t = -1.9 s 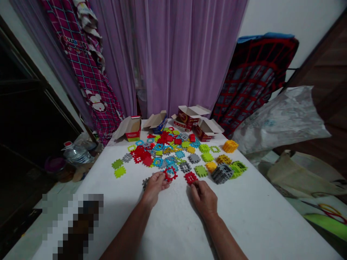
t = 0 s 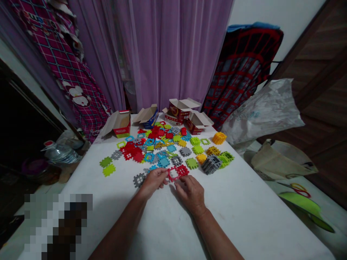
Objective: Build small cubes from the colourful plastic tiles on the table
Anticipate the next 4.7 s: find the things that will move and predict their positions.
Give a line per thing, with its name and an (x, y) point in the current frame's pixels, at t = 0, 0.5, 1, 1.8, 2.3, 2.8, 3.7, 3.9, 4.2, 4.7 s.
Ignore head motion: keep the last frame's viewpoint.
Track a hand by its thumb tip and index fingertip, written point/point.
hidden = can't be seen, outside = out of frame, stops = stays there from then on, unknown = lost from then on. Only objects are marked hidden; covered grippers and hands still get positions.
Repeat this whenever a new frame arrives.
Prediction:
red tile with square opening: (173, 174) (172, 177) (184, 170) stops
red lattice tile: hidden hidden (128, 154) (128, 154) (128, 154) (133, 157) (142, 163) (149, 163) (161, 169) (174, 176)
left hand: (170, 171)/(169, 173) (169, 171)/(170, 170) (160, 164)/(161, 162) (140, 166)/(141, 163) (127, 163)/(129, 160) (129, 160)/(129, 159) (145, 167)/(142, 157) (149, 165)/(149, 161) (154, 171)/(158, 171) (165, 175)/(171, 175)
right hand: (177, 183)/(178, 181) (177, 185)/(178, 174) (187, 177)/(191, 176) (183, 177)/(189, 177) (185, 176)/(189, 176) (187, 176)/(189, 176) (189, 176)/(189, 174) (189, 176)/(188, 174) (188, 177)/(185, 175) (180, 176)/(177, 177)

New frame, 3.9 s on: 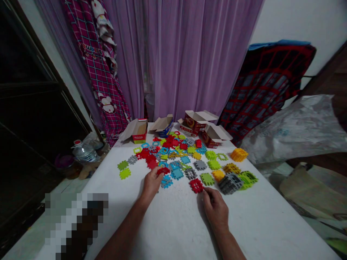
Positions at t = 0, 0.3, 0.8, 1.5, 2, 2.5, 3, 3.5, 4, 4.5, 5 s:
red lattice tile: (163, 171) (175, 179) (188, 189) (190, 189) (188, 183) (193, 186) (197, 184) stops
left hand: (163, 174)/(163, 170) (168, 181)/(172, 181) (179, 186)/(185, 188) (188, 187)/(191, 185) (191, 186)/(185, 187) (191, 188)/(185, 187) (164, 181)/(161, 179) (163, 181)/(161, 179) (144, 166)/(145, 164) (143, 155)/(144, 150) (140, 152)/(142, 152)
right hand: (204, 192)/(204, 190) (204, 192)/(201, 190) (196, 190)/(192, 190) (196, 188)/(194, 189) (192, 194)/(194, 189) (195, 194)/(199, 190) (198, 191)/(203, 191) (197, 191)/(202, 191) (202, 190)/(205, 191) stops

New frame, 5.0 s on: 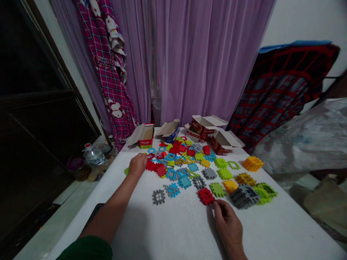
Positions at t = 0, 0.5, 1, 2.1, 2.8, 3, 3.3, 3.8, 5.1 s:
red window tile: (150, 164) (169, 176) (189, 197) (199, 195) (208, 193) stops
red window tile: hidden (147, 163) (147, 163) (147, 163) (147, 163) (147, 163) (147, 163) (147, 163) (173, 183)
left hand: (147, 157)/(149, 158) (167, 176)/(165, 175) (186, 191)/(185, 189) (197, 193)/(189, 192) (166, 183)/(162, 180) (163, 185)/(160, 180) (163, 185)/(160, 180) (158, 180)/(156, 177) (171, 179)/(170, 181)
right hand: (214, 203)/(214, 203) (214, 204)/(214, 203) (202, 210)/(201, 196) (201, 207)/(205, 200) (210, 202)/(215, 201) (208, 202)/(213, 201) (208, 203)/(213, 201) (210, 202)/(215, 201) (215, 204)/(214, 202)

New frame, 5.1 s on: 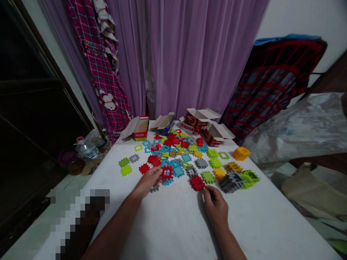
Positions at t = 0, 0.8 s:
red window tile: (167, 173) (181, 178)
left hand: (164, 169)/(164, 171) (179, 180)/(176, 173)

